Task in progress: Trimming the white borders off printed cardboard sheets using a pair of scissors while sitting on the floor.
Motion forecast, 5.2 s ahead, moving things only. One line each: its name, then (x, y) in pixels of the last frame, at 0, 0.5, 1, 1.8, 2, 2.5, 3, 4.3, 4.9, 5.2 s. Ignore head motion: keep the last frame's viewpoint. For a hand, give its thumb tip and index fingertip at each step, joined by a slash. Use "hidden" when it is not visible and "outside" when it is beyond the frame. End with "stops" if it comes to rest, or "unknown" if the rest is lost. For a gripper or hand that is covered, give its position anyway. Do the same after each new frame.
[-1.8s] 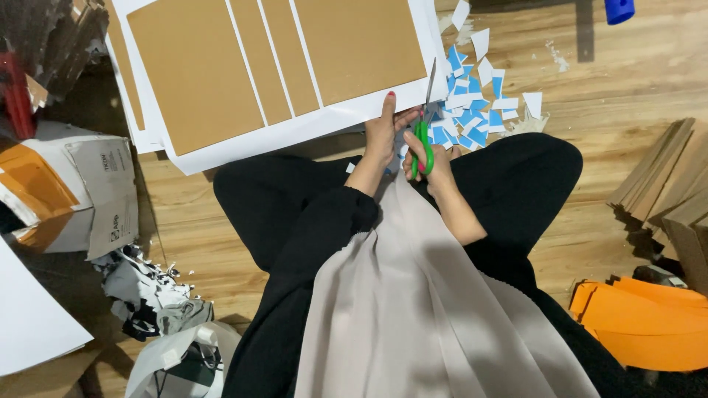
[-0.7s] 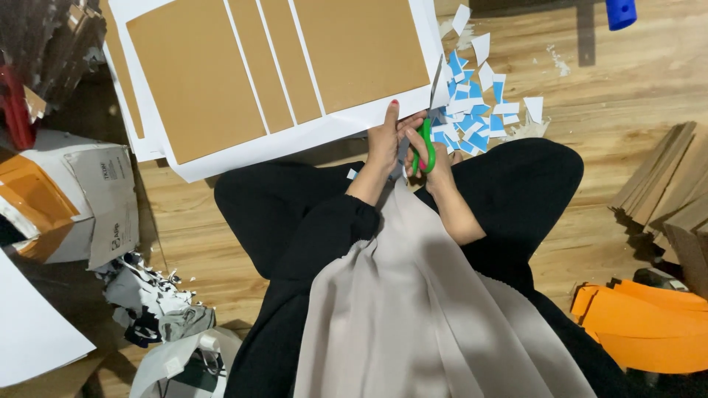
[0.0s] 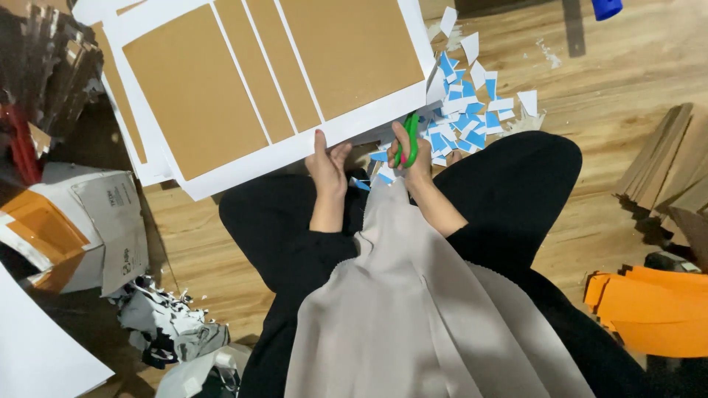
green-handled scissors: (415, 119) (417, 116) (452, 114) (392, 119) (393, 122) (407, 105) (368, 115) (351, 95) (391, 85) (392, 63)
white sheet with brown cardboard panels: (269, 75) (272, 75) (263, 99) (309, 128) (309, 131) (317, 126) (316, 113) (310, 105) (288, 106) (253, 131)
left hand: (318, 129)/(325, 130) (326, 136)/(335, 140) (276, 177)/(280, 175) (346, 200)/(365, 194) (353, 170)/(364, 161) (289, 186)/(292, 171) (329, 145)/(330, 160) (326, 123)/(329, 130) (324, 139)/(331, 142) (363, 148)/(365, 141)
right hand: (396, 125)/(395, 153) (397, 122)/(395, 145) (439, 112)/(423, 129) (368, 137)/(370, 136) (369, 140)/(370, 140) (378, 120)/(380, 121) (365, 141)/(373, 144) (344, 117)/(352, 124) (371, 117)/(377, 117) (376, 82)/(391, 91)

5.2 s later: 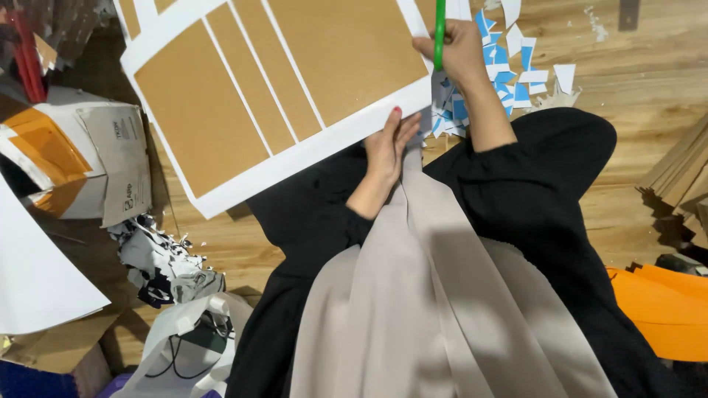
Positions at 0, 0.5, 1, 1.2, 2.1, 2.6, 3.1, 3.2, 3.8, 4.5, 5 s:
green-handled scissors: (440, 17) (425, 117) (427, 101) (427, 103) (425, 102) (426, 96) (423, 93) stops
white sheet with brown cardboard panels: (277, 75) (260, 65) (259, 71) (257, 71) (256, 74) (255, 72) (254, 73) (253, 73) (254, 74) (253, 72) (260, 70)
left hand: (392, 110)/(394, 104) (398, 60)/(402, 55) (401, 70)/(406, 67) (400, 70)/(406, 68) (402, 72)/(405, 70) (400, 71)/(407, 71) (400, 71)/(409, 77) (400, 70)/(410, 78) (404, 71)/(408, 85) stops
right hand: (419, 38)/(432, 50) (408, 124)/(411, 154) (409, 115)/(417, 144) (409, 119)/(419, 146) (410, 115)/(424, 146) (408, 108)/(422, 140) (405, 104)/(418, 137) (405, 105)/(417, 138) (401, 106)/(414, 136) (402, 102)/(413, 131) (404, 101)/(411, 124)

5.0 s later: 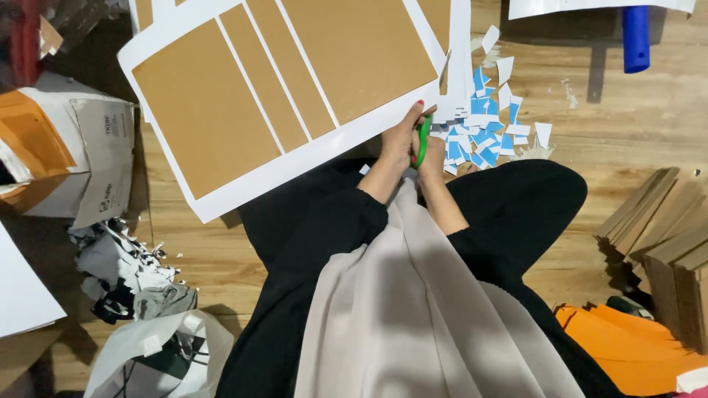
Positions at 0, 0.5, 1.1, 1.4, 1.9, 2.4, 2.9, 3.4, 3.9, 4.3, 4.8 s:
green-handled scissors: (427, 122) (426, 118) (508, 125) (497, 135) (427, 110) (456, 118) (416, 145) (409, 150) (412, 142) stops
white sheet with brown cardboard panels: (280, 80) (282, 76) (311, 88) (319, 97) outside outside outside (298, 48) stops
left hand: (420, 103)/(419, 114) (429, 102)/(415, 103) (447, 165)/(418, 153) (350, 234)/(339, 217) (304, 141)/(325, 127) (336, 115)/(343, 120) (382, 77)/(376, 87) (391, 96)/(390, 91) (394, 100)/(393, 96) stops
right hand: (410, 129)/(413, 150) (415, 121)/(417, 143) (488, 116)/(475, 132) (448, 131)/(461, 140) (388, 99)/(393, 110) (427, 111)/(420, 119) (397, 146)/(390, 170) (392, 160)/(393, 184) (395, 150)/(397, 177) stops

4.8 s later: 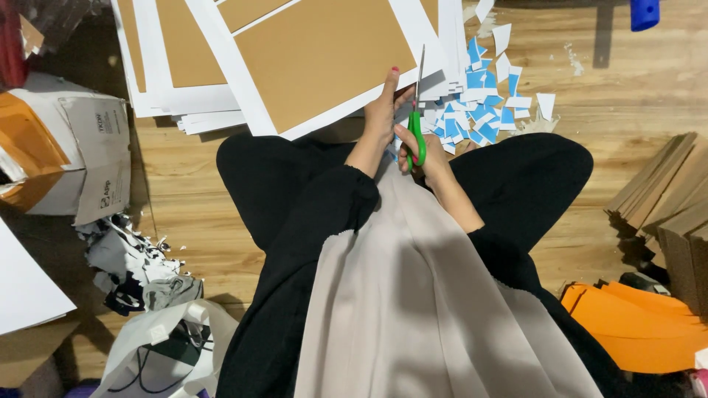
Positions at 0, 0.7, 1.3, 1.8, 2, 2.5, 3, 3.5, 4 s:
green-handled scissors: (416, 115) (415, 110) (416, 109) (418, 103) (418, 104) (433, 102) (434, 111) stops
white sheet with brown cardboard panels: (293, 28) (291, 29) (291, 28) (295, 14) (289, 10) outside (278, 13) (279, 24) (282, 43)
left hand: (395, 73)/(395, 69) (396, 76)/(397, 75) (397, 76)/(398, 75) (289, 102)/(298, 91) (241, 89)/(246, 86) (259, 80)/(249, 74) (278, 134)/(265, 126) (279, 149)/(265, 144) (291, 164)/(282, 162)
right hand: (397, 128)/(403, 153) (399, 121)/(403, 146) (399, 119)/(403, 145) (402, 113)/(408, 145) (402, 114)/(409, 147) (417, 111)/(417, 145) (425, 120)/(420, 154) (434, 120)/(423, 156) (425, 123)/(419, 157)

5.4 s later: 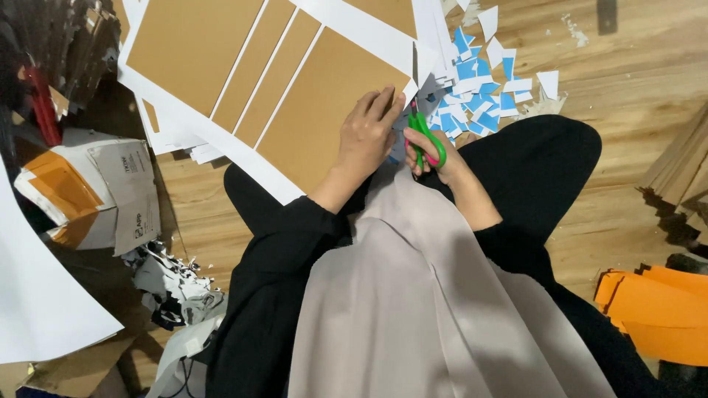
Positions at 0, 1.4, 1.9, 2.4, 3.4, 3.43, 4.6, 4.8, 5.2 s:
green-handled scissors: (417, 114) (435, 79) (437, 73) (484, 88) (434, 122) (436, 121) (412, 121) stops
white sheet with brown cardboard panels: (268, 73) (279, 64) (282, 64) (287, 72) (266, 114) (266, 114) (261, 106) stops
left hand: (386, 129)/(403, 96) (408, 112)/(424, 83) (409, 112)/(425, 84) (407, 140)/(428, 117) (317, 190)/(341, 178) (338, 178)/(370, 167) (350, 116)/(359, 117) (354, 111)/(369, 114) (379, 88)/(387, 96)
right hand: (406, 129)/(413, 159) (445, 133)/(448, 151) (417, 111)/(418, 131) (458, 86)/(444, 110) (412, 132)/(402, 152) (417, 129)/(405, 151) (399, 137)/(411, 162) stops

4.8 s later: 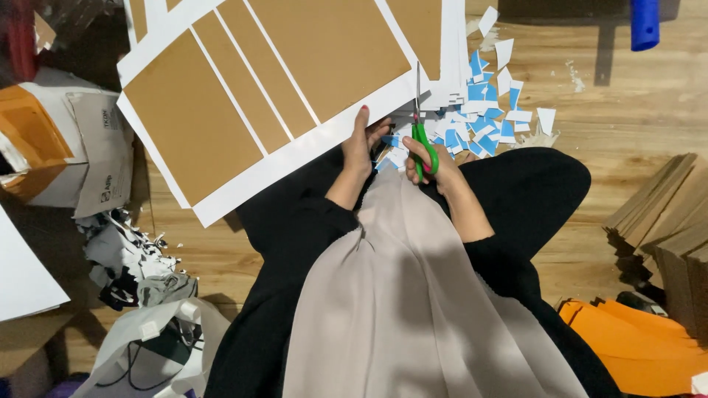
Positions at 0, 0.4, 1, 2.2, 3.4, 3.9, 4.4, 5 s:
green-handled scissors: (418, 124) (416, 127) (416, 125) (416, 119) (417, 112) (425, 121) (479, 118) (466, 114)
white sheet with brown cardboard panels: (269, 80) (268, 79) (268, 81) (268, 81) (272, 75) (283, 100) (283, 98) (241, 21)
left hand: (364, 105)/(374, 112) (391, 88)/(394, 98) (392, 93)/(399, 105) (394, 97)/(408, 107) (299, 155)/(327, 157) (329, 171)/(358, 175) (325, 152)/(331, 156) (219, 107)/(210, 102)
right hand: (404, 138)/(410, 164) (403, 140)/(409, 167) (402, 136)/(410, 165) (399, 129)/(406, 156) (399, 121)/(403, 148) (408, 124)/(405, 146) (464, 112)/(448, 131) (446, 117)/(433, 141)

